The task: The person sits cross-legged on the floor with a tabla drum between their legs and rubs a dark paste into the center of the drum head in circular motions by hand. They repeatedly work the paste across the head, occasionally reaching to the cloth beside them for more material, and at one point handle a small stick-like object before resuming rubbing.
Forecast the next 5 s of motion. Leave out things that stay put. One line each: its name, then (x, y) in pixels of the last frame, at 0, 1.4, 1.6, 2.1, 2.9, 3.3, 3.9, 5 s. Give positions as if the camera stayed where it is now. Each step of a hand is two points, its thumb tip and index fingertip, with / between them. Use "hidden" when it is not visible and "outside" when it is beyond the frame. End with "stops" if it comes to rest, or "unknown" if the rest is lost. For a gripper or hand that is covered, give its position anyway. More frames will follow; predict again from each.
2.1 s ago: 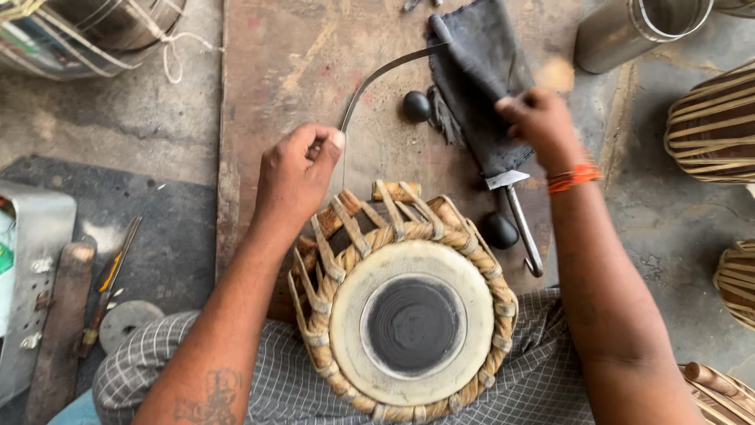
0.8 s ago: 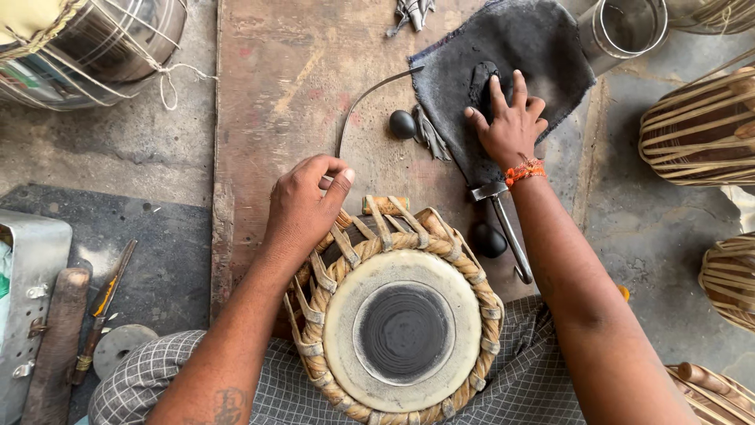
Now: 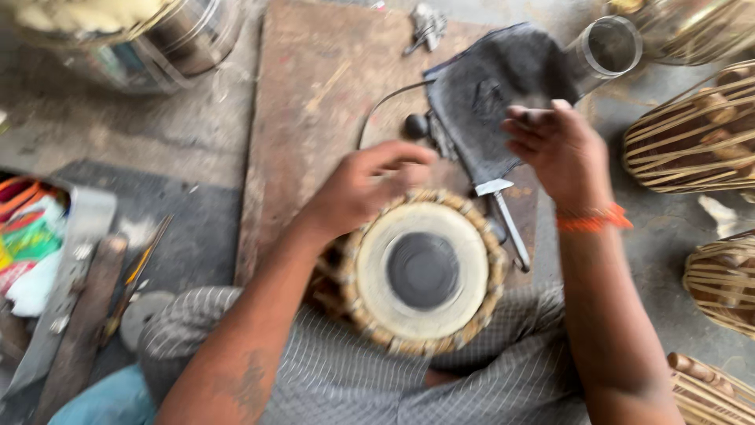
tabla drum with black center and braided rim: (415, 272) (423, 247) (421, 245) (429, 254) (422, 257) (429, 266) stops
left hand: (416, 177)/(426, 162) (419, 163)/(392, 137) (443, 172)/(440, 156) (445, 181)/(440, 169) (416, 172)/(383, 158) (442, 197)/(444, 181) (430, 185)/(415, 174) (438, 195)/(419, 190)
right hand: (562, 100)/(536, 118) (485, 249)/(463, 252) (436, 237)/(443, 228) (440, 314)/(436, 251) (455, 317)/(454, 253) (433, 334)/(436, 262) (439, 314)/(444, 260) (432, 328)/(430, 266)

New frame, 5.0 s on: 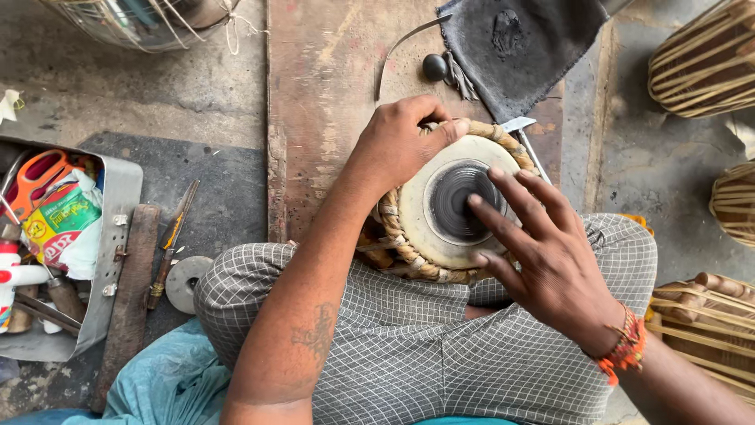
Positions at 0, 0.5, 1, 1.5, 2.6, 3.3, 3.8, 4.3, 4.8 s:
left hand: (465, 128)/(443, 128) (436, 113)/(401, 129) (435, 114)/(405, 112) (462, 128)/(459, 110) (439, 121)/(405, 115) (467, 137)/(460, 119) (466, 135)/(454, 127) (453, 123)/(432, 126) (472, 126)/(463, 110)
right hand: (470, 258)/(465, 196) (483, 245)/(478, 190) (495, 183)/(508, 123) (468, 259)/(459, 198) (495, 253)/(484, 200) (482, 272)/(468, 211) (479, 265)/(466, 204) (481, 245)/(484, 191) (479, 267)/(470, 202)

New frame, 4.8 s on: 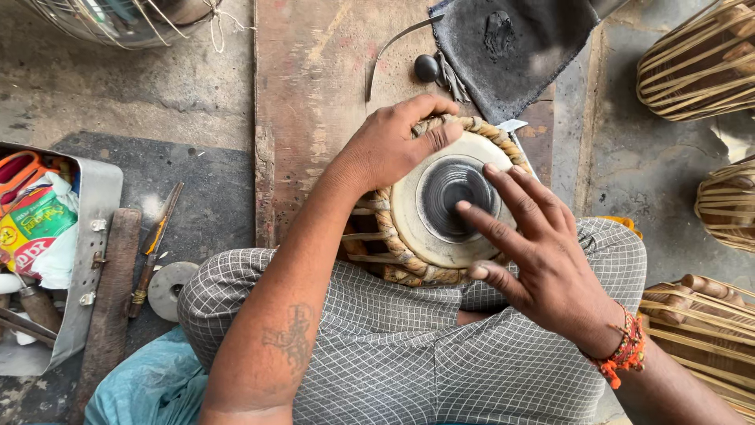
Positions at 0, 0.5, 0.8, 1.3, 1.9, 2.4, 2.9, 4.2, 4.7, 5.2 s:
left hand: (463, 129)/(454, 111) (455, 126)/(455, 114) (451, 124)/(449, 115) (430, 108)/(409, 102) (455, 125)/(458, 115) (431, 114)/(402, 115) (449, 131)/(441, 111) (440, 119)/(425, 110) (446, 139)/(436, 115) (445, 131)/(427, 121)
right hand: (470, 273)/(461, 207) (474, 257)/(461, 201) (458, 250)/(452, 196) (478, 254)/(476, 197) (470, 252)/(468, 190) (478, 241)/(474, 187) (460, 273)/(449, 210) (465, 244)/(468, 190) (452, 282)/(444, 216) (459, 275)/(451, 216)

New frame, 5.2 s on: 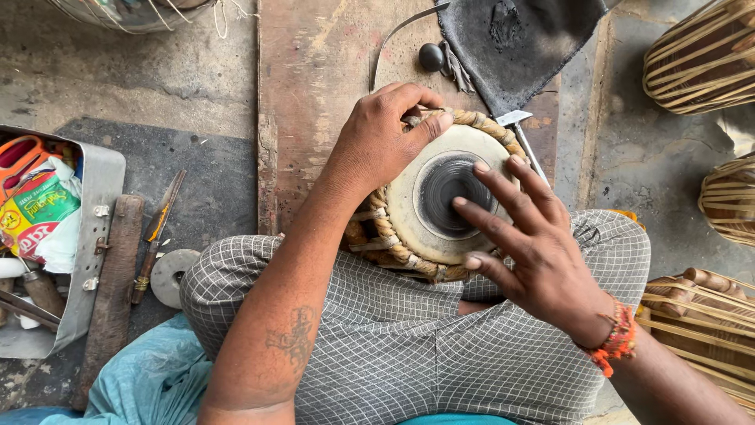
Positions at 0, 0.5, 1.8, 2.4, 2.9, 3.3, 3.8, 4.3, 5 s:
tabla drum with black center and braided rim: (445, 198) (442, 193) (444, 187) (445, 190) (444, 183) (448, 190) (448, 183) stops
left hand: (449, 119)/(432, 110) (440, 106)/(403, 76) (450, 109)/(437, 74) (450, 114)/(442, 97) (443, 96)/(412, 72) (449, 120)/(444, 102) (425, 102)/(400, 109) (454, 108)/(450, 95) (441, 99)/(406, 94)
right hand: (461, 264)/(455, 204) (476, 245)/(474, 191) (467, 241)/(459, 184) (454, 237)/(452, 176) (473, 229)/(469, 177) (458, 245)/(453, 184) (484, 219)/(482, 168) (457, 242)/(455, 182) (479, 229)/(472, 178)

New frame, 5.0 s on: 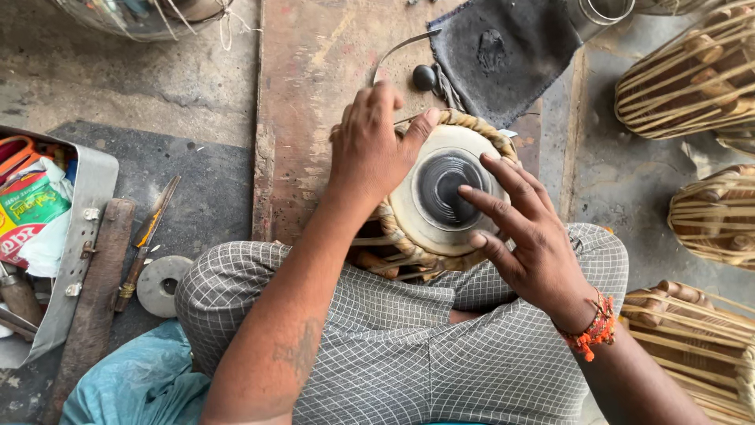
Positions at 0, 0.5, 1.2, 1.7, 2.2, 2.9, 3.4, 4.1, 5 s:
left hand: (434, 118)/(400, 112) (447, 127)/(436, 120) (432, 115)/(382, 108) (455, 125)/(439, 119) (444, 124)/(428, 121) (443, 116)/(428, 87) (444, 133)/(432, 121) (446, 118)/(413, 100) (430, 123)/(412, 111)
right hand: (470, 239)/(464, 191) (447, 253)/(443, 196) (477, 226)/(473, 187) (450, 254)/(441, 198) (443, 241)/(439, 184) (458, 248)/(451, 193) (442, 253)/(437, 193) (463, 251)/(460, 198) (467, 231)/(471, 187)

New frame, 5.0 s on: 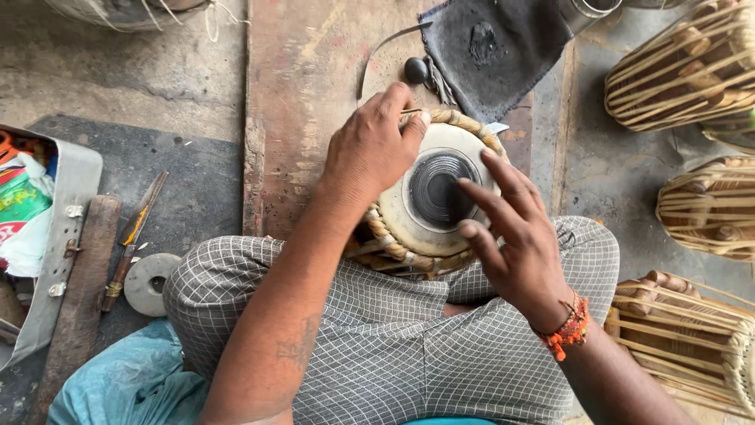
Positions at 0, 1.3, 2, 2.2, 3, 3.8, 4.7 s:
left hand: (422, 115)/(403, 104) (425, 114)/(406, 121) (438, 135)/(433, 104) (435, 132)/(432, 109) (423, 101)/(392, 87) (433, 134)/(438, 112) (365, 59)/(359, 46)
right hand: (460, 223)/(463, 179) (448, 223)/(453, 175) (435, 250)/(434, 194) (435, 246)/(435, 190) (466, 227)/(461, 181) (440, 254)/(441, 194) (504, 91)/(499, 81)

